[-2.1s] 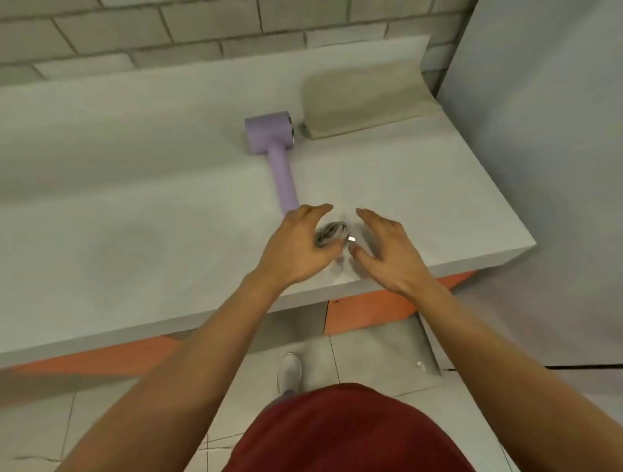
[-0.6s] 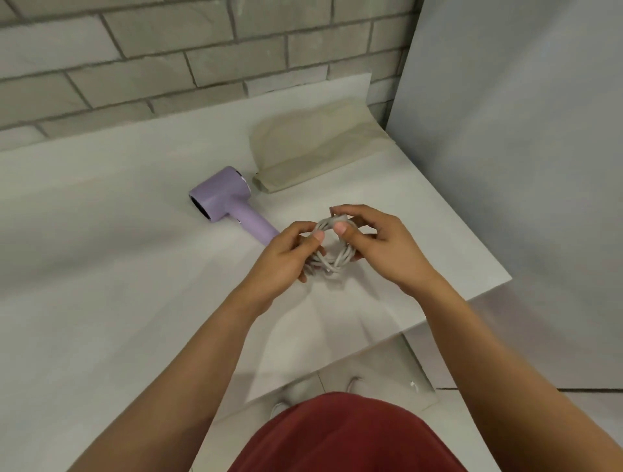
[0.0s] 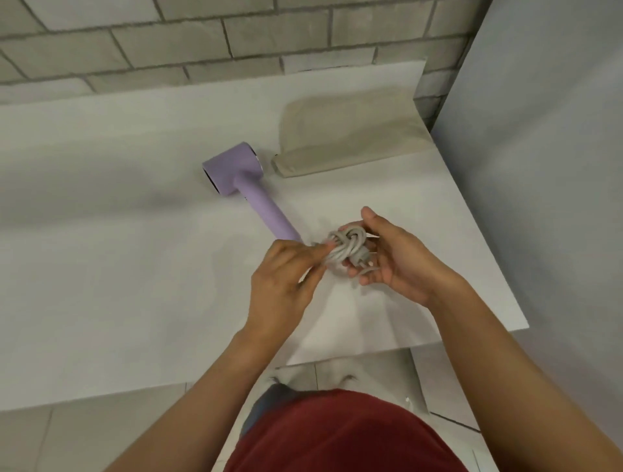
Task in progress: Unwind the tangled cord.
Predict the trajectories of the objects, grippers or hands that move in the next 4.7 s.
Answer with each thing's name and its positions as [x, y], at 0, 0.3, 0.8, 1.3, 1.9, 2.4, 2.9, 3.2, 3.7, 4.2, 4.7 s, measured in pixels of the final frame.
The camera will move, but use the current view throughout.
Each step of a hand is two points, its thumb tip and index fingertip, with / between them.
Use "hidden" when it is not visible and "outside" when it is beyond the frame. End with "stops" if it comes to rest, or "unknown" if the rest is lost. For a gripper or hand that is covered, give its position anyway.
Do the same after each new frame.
grey power cord with plug: [349, 246] [344, 257] [334, 247] [331, 245] [328, 249] [313, 250] [304, 249] [309, 248] [313, 246] [312, 238] [301, 270]
left hand: [321, 258]/[323, 241] [352, 297]/[349, 276] [322, 234]/[328, 215] [319, 228]/[315, 224] [314, 239]/[305, 237] [285, 202]/[290, 213] [293, 209]/[294, 214] [301, 230]/[296, 220] [273, 229]/[291, 227] [309, 255]/[310, 246] [305, 262]/[301, 270]
right hand: [358, 214]/[340, 240] [345, 256]/[334, 235] [341, 238]/[342, 225] [348, 225]/[347, 226] [347, 228]/[343, 228] [342, 233]/[333, 226] [328, 231]/[320, 222] [332, 227]/[322, 220] [333, 222]/[322, 218] [345, 218]/[330, 209] [305, 254]/[273, 232]

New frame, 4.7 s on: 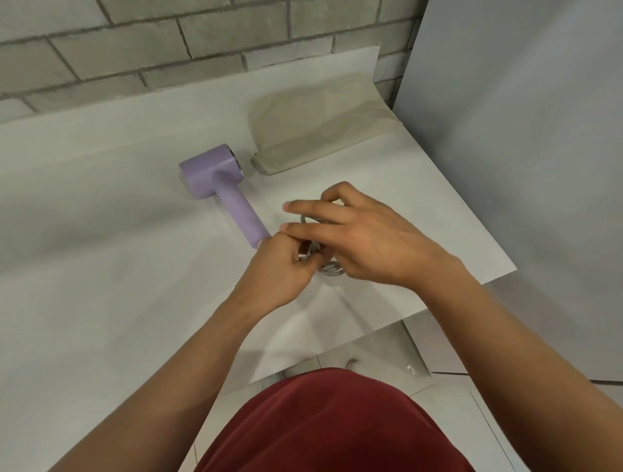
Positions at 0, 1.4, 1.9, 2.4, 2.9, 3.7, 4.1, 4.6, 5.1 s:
grey power cord with plug: [325, 256] [342, 240] [339, 248] [334, 238] [331, 242] [301, 245] [294, 242] [296, 219] [291, 217]
purple hair dryer: [223, 185] [223, 185] [223, 185] [223, 185] [223, 185] [223, 185] [223, 185] [223, 178] [219, 170]
left hand: [323, 249]/[320, 258] [334, 240]/[335, 235] [332, 244]/[331, 235] [327, 243]/[327, 228] [321, 244]/[324, 232] [292, 243]/[311, 234] [306, 244]/[298, 225] [297, 214]/[294, 203] [282, 207]/[269, 164]
right hand: [330, 239]/[291, 225] [337, 183]/[336, 177] [332, 220]/[325, 217] [347, 198]/[342, 196] [381, 167]/[377, 171] [365, 239]/[355, 235] [310, 232]/[291, 206] [299, 205]/[292, 178] [306, 221]/[318, 194]

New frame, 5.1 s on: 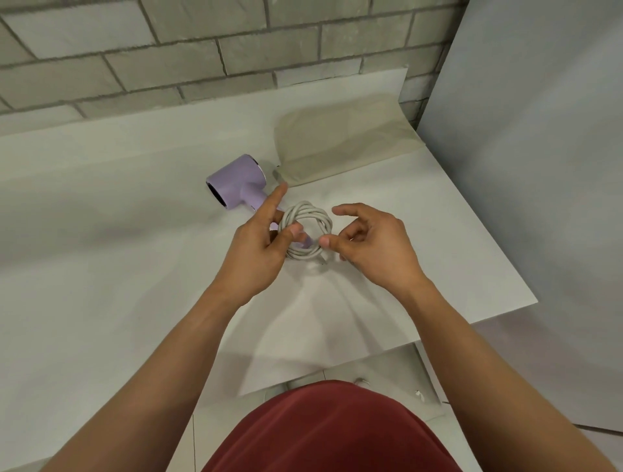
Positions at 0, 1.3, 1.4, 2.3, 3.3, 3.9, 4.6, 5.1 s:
grey power cord with plug: [306, 231] [319, 228] [318, 227] [322, 230] [330, 229] [329, 229] [335, 230] [337, 236]
left hand: [298, 220]/[288, 179] [298, 173]/[298, 194] [298, 171]/[299, 191] [303, 188]/[306, 191] [299, 184]/[291, 201] [304, 183]/[299, 197] [304, 201]/[311, 197] [271, 258]/[282, 259]
right hand: [320, 236]/[334, 210] [329, 226]/[331, 219] [333, 223]/[332, 218] [338, 232]/[337, 220] [349, 225]/[344, 228] [346, 215]/[341, 221] [351, 216]/[345, 215] [352, 215]/[345, 214]

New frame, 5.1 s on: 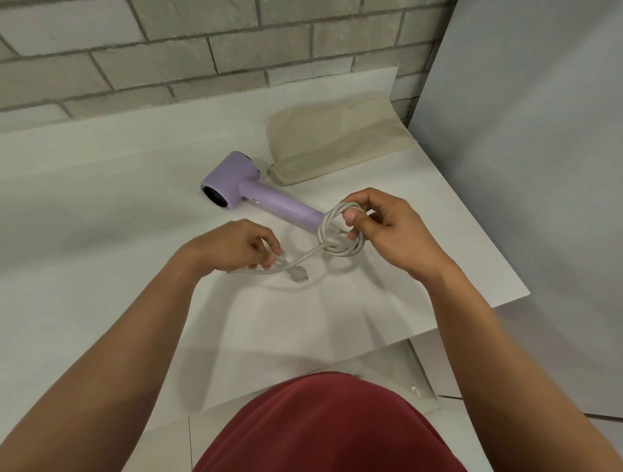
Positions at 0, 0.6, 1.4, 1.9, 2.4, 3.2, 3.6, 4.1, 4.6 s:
grey power cord with plug: [335, 234] [331, 232] [300, 246] [263, 265] [258, 258] [265, 259] [269, 261] [277, 266] [273, 255]
purple hair dryer: [251, 190] [251, 190] [192, 203] [149, 214] [148, 207] stops
left hand: [269, 257]/[280, 257] [232, 193]/[240, 203] [293, 254]/[293, 240] [274, 258]/[276, 259] [258, 254]/[264, 239] [258, 249]/[269, 223] [263, 255]/[273, 224] [262, 241]/[272, 256] [237, 217]/[246, 230]
right hand: [350, 213]/[343, 211] [349, 212]/[343, 214] [321, 242]/[317, 240] [279, 253]/[271, 218] [281, 237]/[295, 228] [275, 242]/[276, 230] [271, 249]/[279, 251] [288, 250]/[289, 248] [284, 238]/[279, 245]

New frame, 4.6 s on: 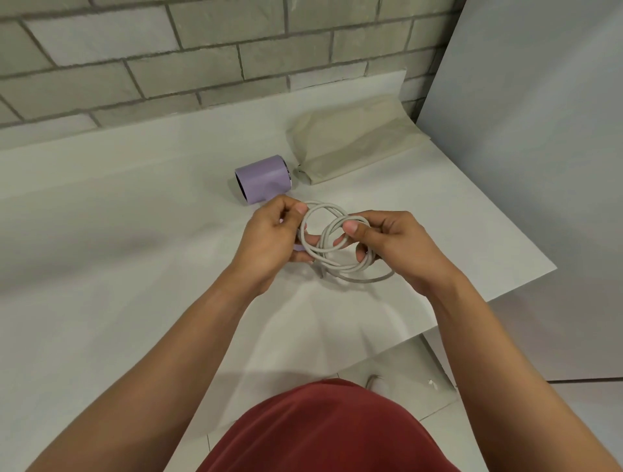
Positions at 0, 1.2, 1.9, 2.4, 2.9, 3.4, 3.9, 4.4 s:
grey power cord with plug: [337, 241] [344, 234] [338, 228] [341, 232] [351, 240] [333, 239] [338, 240] [352, 239]
left hand: [299, 208]/[308, 220] [292, 199]/[303, 202] [288, 169]/[291, 189] [284, 188]/[291, 195] [346, 211]/[348, 209] [304, 207]/[313, 195] [305, 215]/[308, 215] [273, 278]/[279, 281]
right hand: [348, 224]/[341, 232] [357, 222]/[357, 236] [357, 212]/[348, 226] [360, 215]/[351, 225] [367, 217]/[351, 227] [347, 215]/[335, 219] [355, 219]/[343, 220] [372, 212]/[361, 217]

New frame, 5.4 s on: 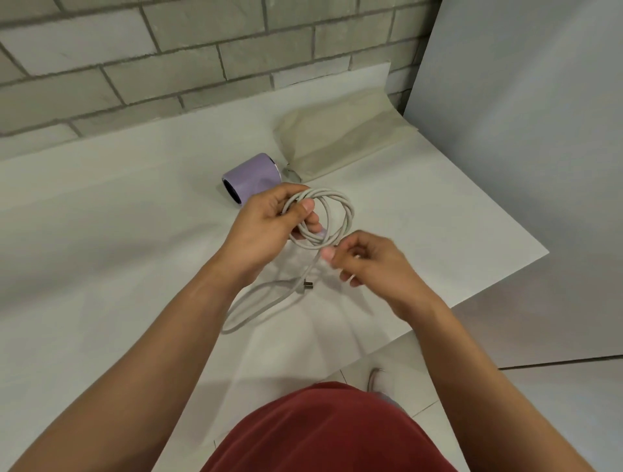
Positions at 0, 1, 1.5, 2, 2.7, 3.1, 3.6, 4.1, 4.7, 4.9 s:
grey power cord with plug: [317, 222] [321, 230] [338, 219] [335, 213] [338, 220] [343, 205] [332, 210] [339, 210] [324, 227] [324, 226]
left hand: [307, 203]/[315, 201] [316, 210]/[311, 200] [325, 225]/[303, 210] [316, 219]/[312, 209] [323, 215]/[332, 210] [308, 203]/[312, 215] [316, 199]/[316, 212] [312, 197]/[308, 219] [313, 204]/[311, 224] [314, 211]/[312, 229]
right hand: [322, 253]/[336, 257] [341, 253]/[350, 202] [357, 203]/[360, 188] [355, 215]/[355, 189] [342, 207]/[346, 205] [373, 172]/[384, 178] [357, 209]/[342, 197] [359, 173]/[361, 173] [353, 220]/[326, 204] [335, 235]/[345, 233]

